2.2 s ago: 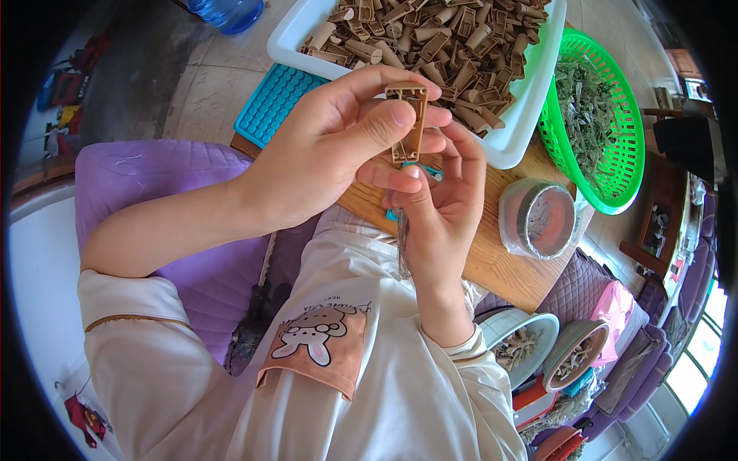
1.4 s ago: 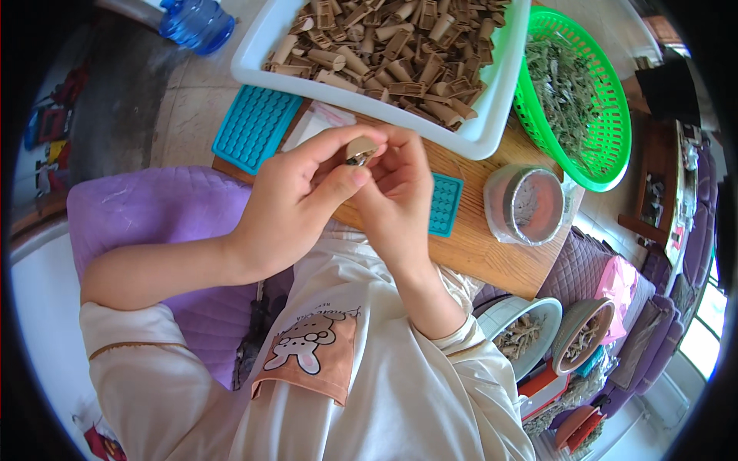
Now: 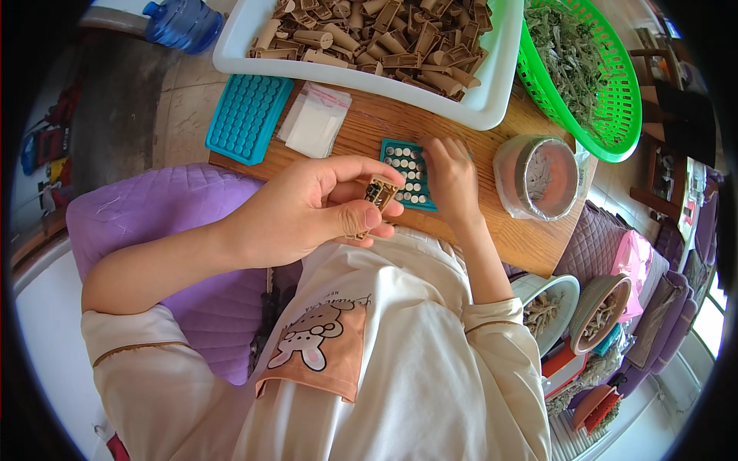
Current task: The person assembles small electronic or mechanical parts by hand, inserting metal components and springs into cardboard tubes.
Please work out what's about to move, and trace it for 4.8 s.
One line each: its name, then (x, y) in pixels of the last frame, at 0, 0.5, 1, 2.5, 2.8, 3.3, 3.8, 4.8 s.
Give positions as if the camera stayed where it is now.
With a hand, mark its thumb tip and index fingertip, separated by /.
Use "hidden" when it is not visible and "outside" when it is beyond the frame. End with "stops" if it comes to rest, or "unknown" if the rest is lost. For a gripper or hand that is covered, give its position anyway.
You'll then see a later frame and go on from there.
brown cork-shaped casing half: (376, 201) (373, 187) (360, 168) (364, 212) (362, 218) (369, 222) (365, 218) (354, 176)
silver button battery: hidden hidden hidden hidden hidden (423, 211) (372, 219) hidden
left hand: (384, 212)/(397, 183) (379, 202)/(396, 166) (368, 155)/(389, 151) (364, 229)/(378, 206) (360, 222)/(377, 228) (372, 228)/(386, 219) (363, 232)/(374, 218) (364, 168)/(383, 157)
right hand: (431, 155)/(427, 144) (379, 193)/(396, 193) (367, 202)/(373, 193) (382, 225)/(385, 209) (436, 197)/(448, 176) (419, 213)/(428, 200) (379, 227)/(388, 216) (424, 41)/(424, 37)

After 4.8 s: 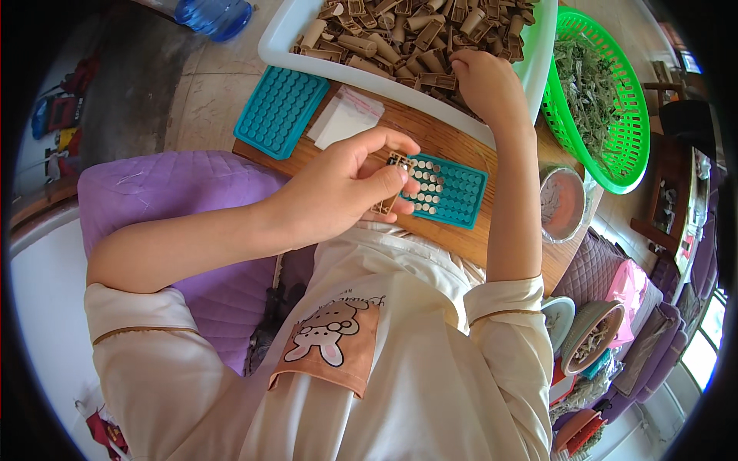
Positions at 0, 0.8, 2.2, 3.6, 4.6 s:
brown cork-shaped casing half: (392, 182) (431, 116) (430, 200) (419, 185) (402, 177)
bundled silver wire LED string with switch: hidden hidden (452, 103) hidden (345, 220)
brown slotted casing cover: hidden (458, 142) (442, 183) (430, 190) (410, 179)
left hand: (403, 175)/(419, 168) (427, 137)/(441, 90) (452, 265)/(444, 176) (427, 181)/(442, 176) (404, 153)/(416, 170)
right hand: (460, 62)/(459, 58) (465, 162)/(475, 132) (349, 209)/(362, 185) (394, 235)/(408, 224) (549, 189)/(549, 186)

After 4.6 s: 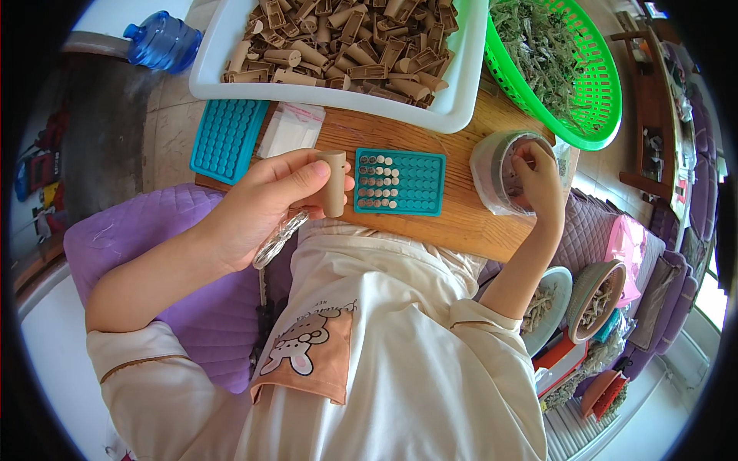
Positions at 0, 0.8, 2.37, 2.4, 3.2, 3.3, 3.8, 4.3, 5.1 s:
brown cork-shaped casing half: (329, 184) (329, 194) (341, 221) (342, 221) (334, 209) (340, 206) (347, 231) hidden hidden
bundled silver wire LED string with switch: (280, 239) (279, 245) (281, 264) (281, 264) (287, 261) (289, 261) (286, 273) hidden hidden
brown slotted casing cover: (338, 184) (338, 194) (349, 223) (350, 223) (343, 209) (349, 207) (354, 235) hidden hidden
left hand: (323, 161)/(345, 173) (327, 173)/(347, 179) (343, 195)/(364, 218) (343, 195)/(364, 218) (332, 181)/(352, 211) (333, 176)/(357, 207) (344, 198)/(362, 232) (335, 117)/(342, 101) (362, 47)/(358, 38)
right hand: (516, 160)/(516, 156) (528, 163)/(524, 154) (386, 211)/(395, 199) (385, 210)/(393, 199) (361, 193)/(363, 180) (366, 189)/(369, 178) (364, 219)/(363, 203) (573, 293)/(575, 284) (599, 104)/(597, 105)

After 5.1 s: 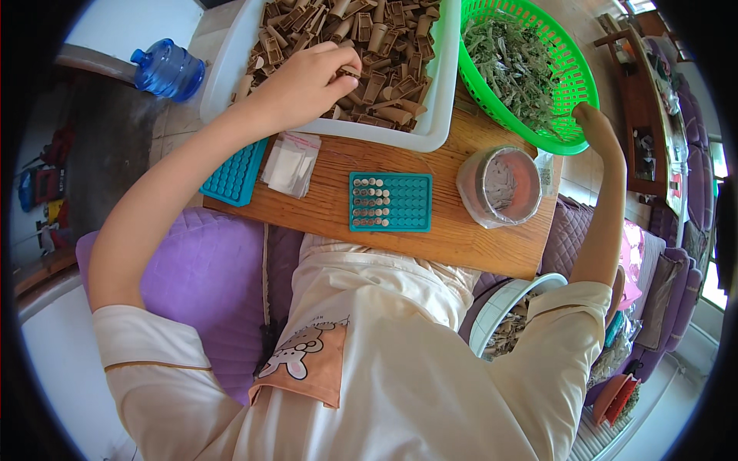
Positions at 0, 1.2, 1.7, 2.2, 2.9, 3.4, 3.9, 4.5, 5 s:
brown cork-shaped casing half: (348, 73) (310, 215) (320, 217) (309, 214) (351, 214) (353, 217) (333, 178) (319, 168) (326, 155)
bundled silver wire LED string with switch: hidden (356, 219) (364, 225) (369, 224) (354, 271) (353, 275) (334, 262) (318, 248) (328, 161)
left hand: (353, 80)/(350, 73) (366, 269)/(364, 177) (350, 259)/(359, 211) (357, 274)/(340, 212) (355, 270)/(363, 186) (353, 274)/(359, 188) (330, 192)/(351, 147) (302, 148)/(328, 121) (310, 150)/(336, 115)
right hand: (578, 113)/(577, 115) (359, 221)/(355, 184) (368, 230)/(374, 202) (363, 237)/(379, 199) (363, 244)/(393, 229) (364, 248)/(389, 236) (336, 232)/(343, 203) (338, 207)/(365, 178) (332, 191)/(355, 128)

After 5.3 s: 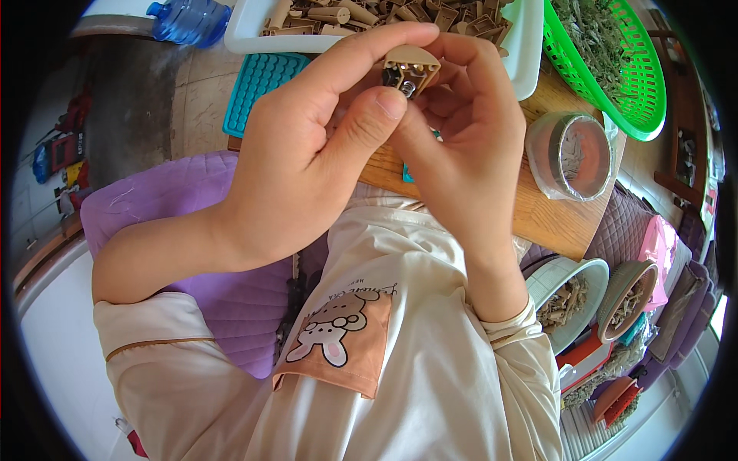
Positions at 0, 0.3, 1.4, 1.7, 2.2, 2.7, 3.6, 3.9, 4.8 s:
brown cork-shaped casing half: (409, 71) (389, 70) (403, 151) (413, 155) (422, 162) (419, 166) (419, 165) (419, 172) (413, 176)
bundled silver wire LED string with switch: (404, 85) (380, 126) hidden hidden hidden hidden hidden hidden (353, 136)
left hand: (410, 98)/(419, 36) (401, 70)/(410, 31) (408, 146)/(422, 129) (404, 164)/(426, 147) (419, 178)/(432, 154) (416, 194)/(431, 153) (417, 177)/(432, 169) (415, 194)/(430, 170) (398, 194)/(410, 169)
right hand: (384, 101)/(418, 42) (463, 138)/(473, 84) (449, 152)/(465, 135) (455, 154)/(455, 139) (460, 157)/(454, 137) (432, 177)/(457, 175) (451, 167)/(450, 156) (454, 181)/(479, 168) (420, 185)/(432, 152)

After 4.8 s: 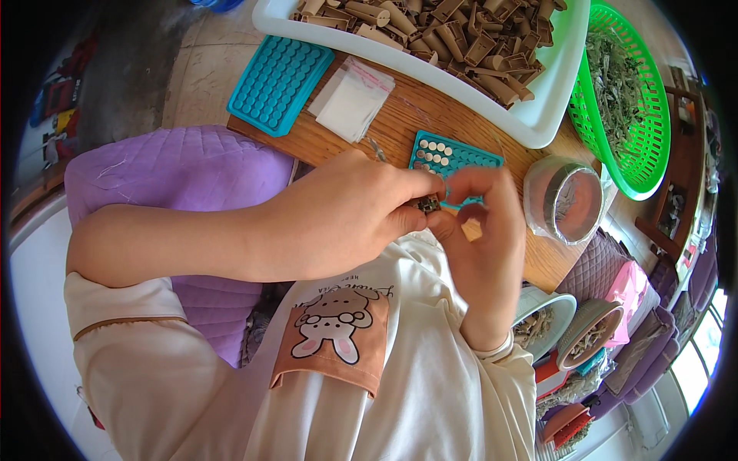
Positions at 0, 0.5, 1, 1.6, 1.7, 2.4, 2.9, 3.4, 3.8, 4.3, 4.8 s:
brown cork-shaped casing half: (428, 203) (443, 182) (438, 170) (442, 103) (448, 98) (466, 77) (462, 159) (452, 128) (433, 98) (422, 108) (420, 113)
bundled silver wire LED string with switch: (376, 150) hidden hidden (419, 139) (421, 135) (443, 97) (467, 57) (422, 188) (447, 131) (408, 155) (403, 167)
brown slotted casing cover: hidden hidden hidden (529, 79) (508, 99) (482, 85) (485, 164) (462, 134) (443, 101) (432, 112) (430, 117)
left hand: (410, 219)/(425, 195) (442, 201)/(454, 187) (446, 180)/(459, 167) (435, 91)/(452, 73) (446, 92)/(457, 63) (463, 108)/(467, 48) (495, 239)/(481, 134) (481, 125)/(491, 111) (440, 59)/(457, 67) (427, 67)/(449, 84) (431, 75)/(448, 91)
right hand: (431, 213)/(452, 185) (470, 55)/(476, 52) (477, 57)/(474, 49) (515, 112)/(537, 91) (493, 135)/(515, 107) (433, 119)/(455, 97) (364, 161)/(383, 142) (446, 166)/(410, 163) (574, 201)/(575, 192) (565, 195)/(568, 184) (564, 189)/(566, 180)

